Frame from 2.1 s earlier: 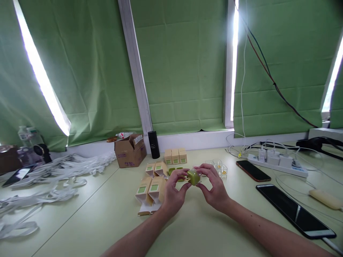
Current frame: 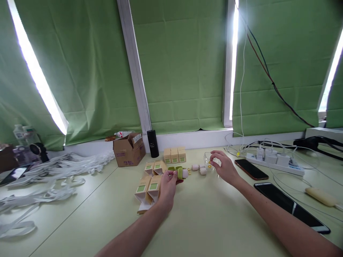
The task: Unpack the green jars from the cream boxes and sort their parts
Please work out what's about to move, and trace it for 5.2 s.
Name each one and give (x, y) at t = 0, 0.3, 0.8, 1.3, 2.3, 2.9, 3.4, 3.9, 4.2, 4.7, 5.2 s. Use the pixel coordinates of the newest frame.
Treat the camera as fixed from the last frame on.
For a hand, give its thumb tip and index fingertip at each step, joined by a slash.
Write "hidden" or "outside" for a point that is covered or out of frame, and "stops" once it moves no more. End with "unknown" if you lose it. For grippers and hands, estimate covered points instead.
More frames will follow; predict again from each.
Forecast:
green square jar cap: (180, 174) (181, 175) (181, 174) (183, 176) (190, 179) (189, 181) (188, 181) (190, 178) (191, 178) (185, 171) (184, 171)
clear plastic jar cover: (209, 161) (212, 168) (216, 170) stops
small white inner jar: (185, 173) (186, 174) (187, 174) (188, 176) (194, 176) (194, 179) (193, 179) (195, 176) (194, 174) (201, 166) (202, 164)
left hand: (178, 168)/(176, 174) (179, 169)/(177, 175) (180, 169)/(177, 175) (183, 172)/(179, 177) (183, 172)/(181, 173) (191, 181)/(191, 174) (191, 184)/(192, 175) (192, 184)/(192, 174) (191, 183)/(190, 173) (186, 176)/(182, 167) (182, 175)/(179, 166)
right hand: (212, 161)/(211, 162) (215, 168)/(213, 170) (216, 170)/(213, 172) (206, 172)/(201, 164) (194, 176)/(190, 174) (193, 185)/(188, 175) (195, 183)/(188, 176) (196, 180)/(192, 175) (196, 174)/(193, 171) (205, 163)/(201, 165) (201, 168)/(200, 158)

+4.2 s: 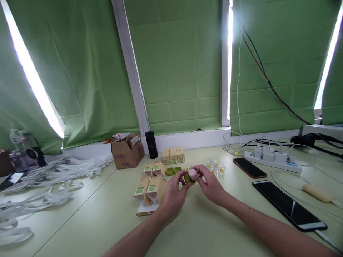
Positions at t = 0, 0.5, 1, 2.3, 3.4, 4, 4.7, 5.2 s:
green square jar cap: (189, 178) (184, 172) (182, 172) (181, 171) (183, 171) (190, 176) (193, 177) (192, 179)
small white inner jar: (193, 174) (199, 166) (201, 164) (194, 172) stops
left hand: (190, 184)/(188, 173) (184, 177)/(180, 168) (181, 176)/(178, 167) (179, 176)/(177, 167) (183, 177)/(179, 168) (185, 175)/(191, 181) (186, 180)/(186, 175) (186, 180)/(188, 179)
right hand: (195, 174)/(192, 171) (203, 163)/(199, 165) (199, 168)/(199, 159) (197, 173)/(192, 172) (198, 171)/(192, 164) (190, 182)/(190, 171) (193, 184)/(191, 173) (193, 186)/(190, 174)

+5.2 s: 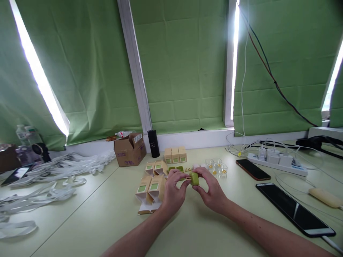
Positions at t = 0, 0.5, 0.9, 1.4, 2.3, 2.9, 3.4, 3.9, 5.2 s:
green square jar cap: (195, 178) (195, 180) (195, 181) (195, 176) (193, 179) (194, 182) (194, 182) (194, 180) (175, 166)
left hand: (188, 179)/(190, 179) (189, 181)/(190, 181) (189, 181)/(190, 183) (190, 182)/(188, 170) (192, 185)/(192, 173) (193, 187)/(196, 176) (193, 187)/(195, 175) (192, 185)/(193, 173) (175, 170)/(174, 167)
right hand: (195, 185)/(193, 174) (195, 187)/(192, 175) (195, 188)/(192, 175) (194, 182)/(191, 171) (198, 183)/(192, 176) (199, 181)/(195, 186) (200, 179)/(198, 187) (201, 181)/(199, 188) (191, 171)/(189, 174)

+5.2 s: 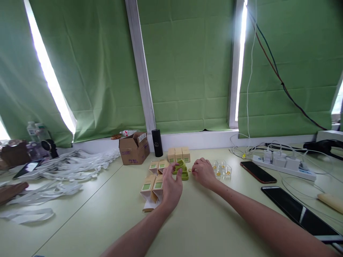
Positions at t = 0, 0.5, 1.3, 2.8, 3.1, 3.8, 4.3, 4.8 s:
left hand: (179, 169)/(179, 166) (180, 169)/(179, 170) (179, 163)/(180, 169) (171, 177)/(173, 179) (172, 174)/(174, 175) (189, 193)/(191, 196) (193, 192)/(191, 198) (194, 193)/(192, 200)
right hand: (195, 171)/(193, 174) (193, 172)/(190, 174) (198, 189)/(196, 191) (197, 189)/(196, 192) (198, 189)/(197, 192) (198, 163)/(194, 162) (191, 159)/(186, 152) (187, 157)/(188, 153)

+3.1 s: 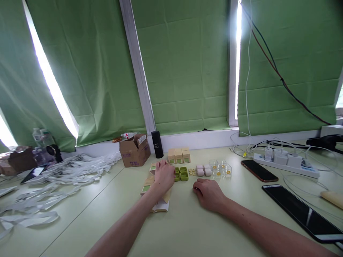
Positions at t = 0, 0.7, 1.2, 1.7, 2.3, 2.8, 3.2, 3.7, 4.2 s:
cream box with green label: (186, 156) (186, 156) (186, 156) (185, 158) (195, 187) (195, 186) (195, 186) (195, 185) (194, 181)
left hand: (172, 175)/(173, 176) (188, 194)/(190, 196) (192, 193)/(190, 199) (193, 193)/(191, 201) (184, 188)/(186, 172) (185, 191)/(187, 174) (189, 194)/(187, 175) (195, 191)/(190, 181) (190, 186)/(193, 182)
right hand: (197, 190)/(196, 193) (197, 164)/(194, 163) (191, 159)/(186, 152) (187, 157)/(187, 153) (200, 187)/(197, 176) (207, 184)/(203, 173) (208, 184)/(203, 177) (207, 185)/(201, 177) (203, 188)/(200, 174)

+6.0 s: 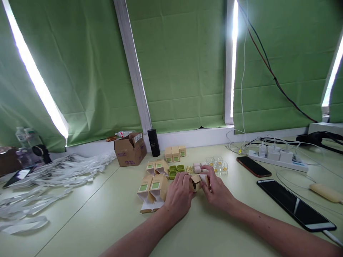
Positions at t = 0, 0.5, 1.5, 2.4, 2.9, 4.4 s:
cream box with green label: (195, 183) (194, 181) (192, 178) (191, 179) (196, 186) (183, 170)
green jar with clear cover: hidden hidden (189, 178) (192, 180) hidden (206, 177)
left hand: (190, 191)/(193, 180) (190, 189)/(190, 176) (189, 185)/(188, 169) (189, 189)/(190, 171) (194, 191)/(197, 175) (179, 168)/(178, 167)
right hand: (202, 182)/(200, 170) (205, 175)/(205, 166) (207, 181)/(194, 173) (202, 181)/(196, 181) (201, 182)/(199, 184) (206, 169)/(207, 173)

